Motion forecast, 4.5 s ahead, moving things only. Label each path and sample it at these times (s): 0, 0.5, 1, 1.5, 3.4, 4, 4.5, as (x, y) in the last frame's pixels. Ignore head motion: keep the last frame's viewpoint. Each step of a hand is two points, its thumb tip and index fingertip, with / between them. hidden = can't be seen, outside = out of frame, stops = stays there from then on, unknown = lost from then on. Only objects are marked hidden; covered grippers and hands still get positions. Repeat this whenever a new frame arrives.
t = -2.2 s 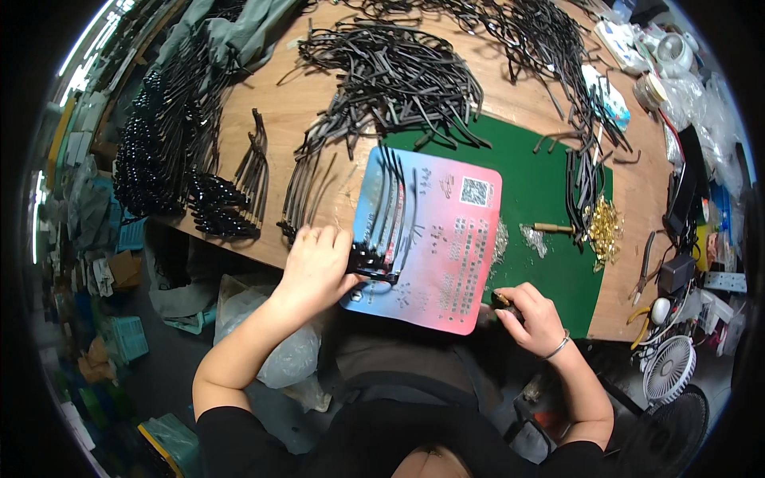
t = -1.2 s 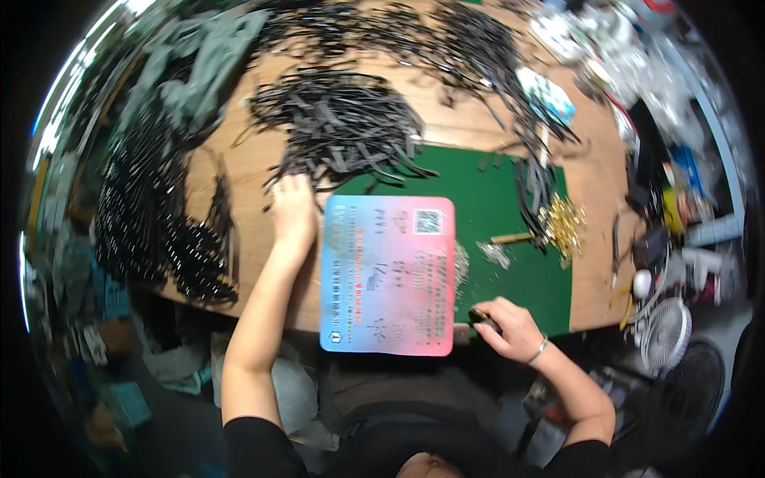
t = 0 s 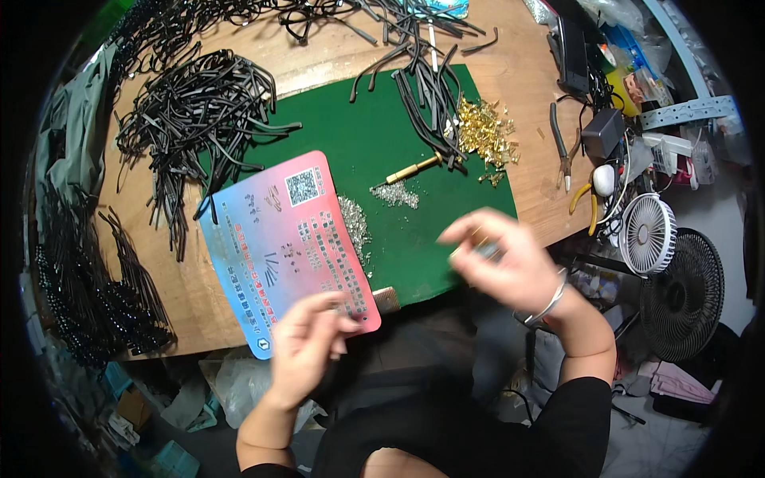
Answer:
green screwdriver with brass tip: (485, 247) (420, 286) (409, 281) (439, 243) (406, 304) (385, 290) (426, 253)
black temple arm: (338, 325) (385, 318) (387, 318) (368, 296) (367, 292) (363, 284) (395, 294)
left hand: (328, 312)/(335, 290) (384, 321)/(393, 304) (386, 320)/(397, 297) (360, 290)/(364, 271) (359, 284)/(357, 267) (358, 282)/(357, 265) (395, 295)/(403, 282)
right hand: (456, 253)/(450, 241) (388, 297)/(385, 287) (385, 300)/(389, 289) (425, 261)/(413, 231) (379, 286)/(365, 281) (371, 289)/(363, 278) (400, 272)/(395, 245)

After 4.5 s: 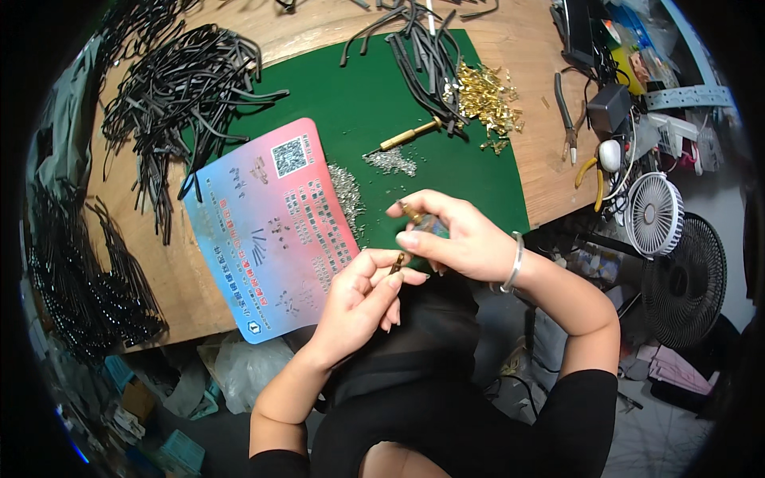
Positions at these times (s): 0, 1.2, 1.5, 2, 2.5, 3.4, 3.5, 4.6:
green screwdriver with brass tip: (428, 225) (397, 275) (393, 276) (404, 297) (395, 284) (380, 267) (379, 270) (429, 218)
black temple arm: (394, 270) (352, 268) (354, 266) (361, 265) (357, 264) (358, 259) (358, 259) (390, 75)
left hand: (395, 271)/(402, 257) (358, 267)/(362, 250) (361, 266)/(361, 249) (360, 267)/(357, 246) (357, 265)/(354, 246) (360, 259)/(357, 241) (360, 259)/(358, 241) (398, 89)/(380, 81)
right hand: (400, 245)/(394, 217) (398, 288)/(377, 258) (395, 286)/(373, 260) (386, 276)/(368, 267) (377, 271)/(367, 266) (383, 280)/(377, 260) (384, 281)/(377, 260) (416, 228)/(414, 206)

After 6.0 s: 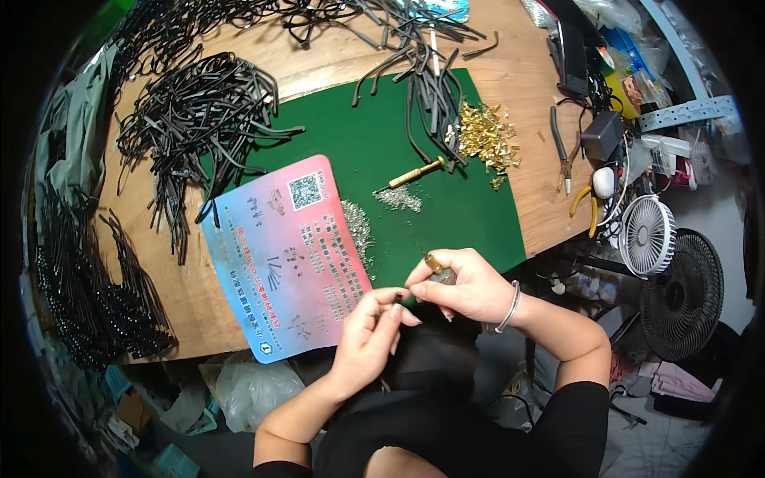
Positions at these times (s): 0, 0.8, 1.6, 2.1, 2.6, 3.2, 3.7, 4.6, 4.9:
green screwdriver with brass tip: (441, 274) (427, 274) (453, 244) (448, 247) (392, 290) (407, 300) (382, 285) hidden hidden
black temple arm: hidden (381, 315) (351, 301) (343, 300) (350, 300) (352, 298) (353, 292) (330, 317) (321, 341)
black temple arm: (396, 313) (395, 303) (362, 283) (355, 289) (359, 281) (359, 280) (359, 275) (338, 282) (329, 294)
black eyeglass front: hidden hidden hidden hidden hidden hidden hidden (305, 21) (303, 83)
left hand: (394, 304)/(402, 289) (395, 310)/(404, 290) (357, 288)/(363, 268) (353, 292)/(359, 273) (357, 292)/(360, 270) (354, 292)/(356, 264) (354, 289)/(358, 262) (326, 314)/(326, 255) (347, 288)/(350, 283)
right hand: (418, 292)/(416, 286) (394, 282)/(396, 279) (440, 261)/(429, 234) (439, 259)/(424, 233) (397, 300)/(380, 282) (381, 288)/(366, 285) (374, 287)/(367, 281) (305, 62)/(317, 55) (327, 109)/(334, 104)

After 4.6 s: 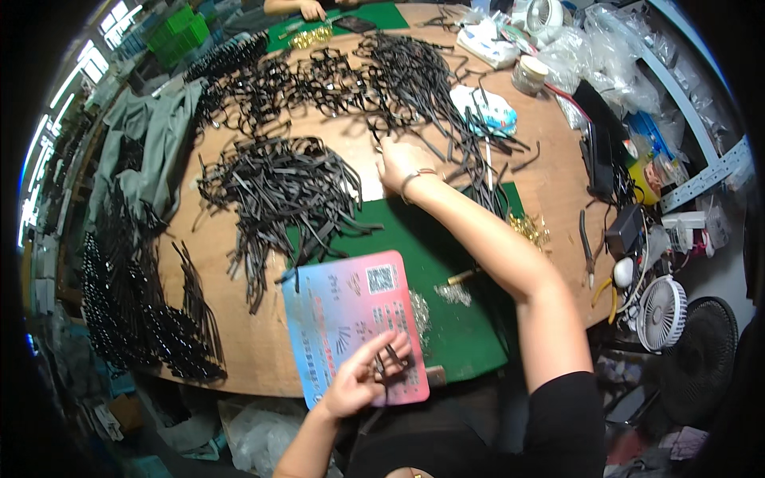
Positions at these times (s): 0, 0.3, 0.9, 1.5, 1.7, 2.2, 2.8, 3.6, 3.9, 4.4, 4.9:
green screwdriver with brass tip: hidden hidden hidden (421, 390) (444, 373) (464, 344) (456, 341) (438, 354) (439, 355) (429, 350) (428, 349)
black temple arm: (382, 382) (369, 402) (391, 400) (382, 390) (385, 393) (397, 403) (395, 401) (385, 402) (388, 404) stops
black temple arm: (393, 356) (382, 366) (373, 363) (340, 344) (342, 355) (363, 389) (365, 391) (349, 353) (349, 353) (354, 348) (351, 346)
black eyeglass front: hidden (396, 161) (408, 170) (411, 381) (413, 384) (401, 395) (402, 397) (393, 397) (395, 398) stops
black eyeglass front: (380, 134) (377, 190) (398, 207) stops
left hand: (380, 380)/(386, 334) (398, 362)/(400, 358) (398, 354)/(395, 350) (391, 344)/(391, 341) (390, 345)/(391, 342) (391, 359)/(394, 353) (391, 357)/(395, 354) (394, 357)/(395, 351) stops
right hand: (377, 169)/(386, 163) (393, 214)/(399, 210) (410, 190)/(417, 181) (421, 396)/(422, 387) (432, 383)/(428, 365) (459, 360)/(456, 333) (449, 355)/(435, 332) (428, 373)/(409, 359) (429, 373)/(411, 358) (429, 364)/(416, 350) (426, 364)/(414, 347)

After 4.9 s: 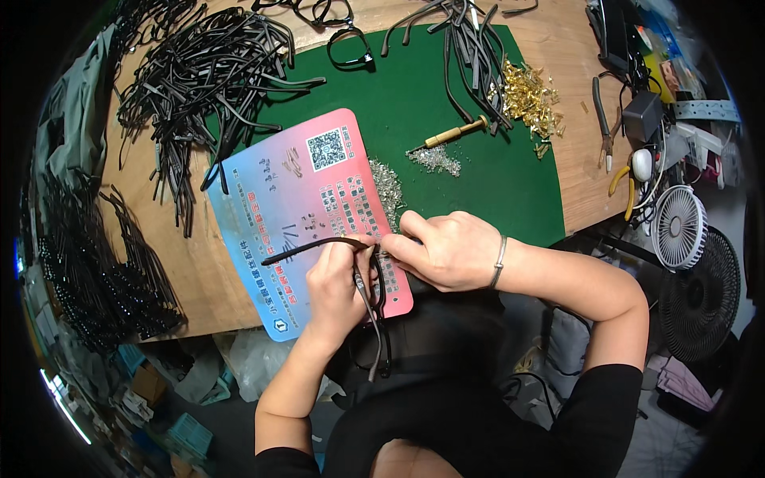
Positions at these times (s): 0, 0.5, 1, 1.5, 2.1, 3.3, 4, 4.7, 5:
green screwdriver with brass tip: (411, 239) (434, 231) (454, 223) (448, 226) (418, 281) (399, 277) (417, 275) (517, 194) (544, 147)
black temple arm: (373, 320) (370, 276) (369, 314) (367, 347) (321, 353) (342, 351) (196, 271) stops
black temple arm: (311, 245) (273, 212) (280, 207) (308, 216) (252, 180) (276, 178) (268, 233) stops
black eyeglass front: (378, 301) (356, 254) (348, 253) (348, 240) (344, 232) (348, 229) (296, 273) (251, 313) (251, 313)
black temple arm: hidden hidden hidden hidden hidden hidden hidden (262, 243) (364, 288)
left hand: (365, 246)/(367, 242) (330, 202)/(324, 183) (344, 310)/(344, 305) (378, 306)/(375, 299) (370, 297)/(361, 298) (371, 296)/(369, 294) (269, 243)/(258, 232) (261, 215)/(259, 192) (364, 262)/(362, 235)
right hand: (411, 261)/(392, 239) (425, 256)/(411, 210) (446, 237)/(427, 214) (446, 239)/(416, 209) (402, 312)/(388, 296) (409, 295)/(400, 280) (420, 293)/(409, 269) (503, 205)/(505, 194) (536, 151)/(543, 142)

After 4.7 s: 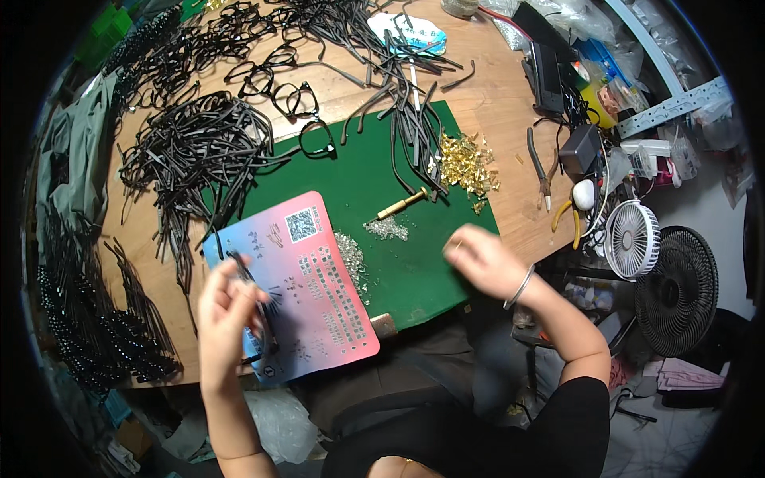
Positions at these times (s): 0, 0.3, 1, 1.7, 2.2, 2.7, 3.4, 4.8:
green screwdriver with brass tip: (459, 247) (483, 202) (466, 282) (416, 306) (400, 308) (432, 270) (396, 302) (368, 316)
black temple arm: (251, 299) (335, 335) (376, 333) (386, 337) (376, 342) (359, 331) (350, 325) (348, 315)
left hand: (251, 276)/(248, 258) (333, 314)/(331, 293) (374, 341)/(382, 320) (385, 345)/(392, 324) (376, 348)/(386, 324) (353, 325)/(354, 306) (344, 320)/(346, 303) (347, 315)/(345, 298)
right hand: (447, 258)/(450, 249) (476, 207)/(482, 198) (447, 289)/(443, 278) (386, 322)/(384, 318) (381, 324)/(386, 310) (423, 282)/(407, 258) (405, 309)/(385, 292) (366, 320)/(354, 308)

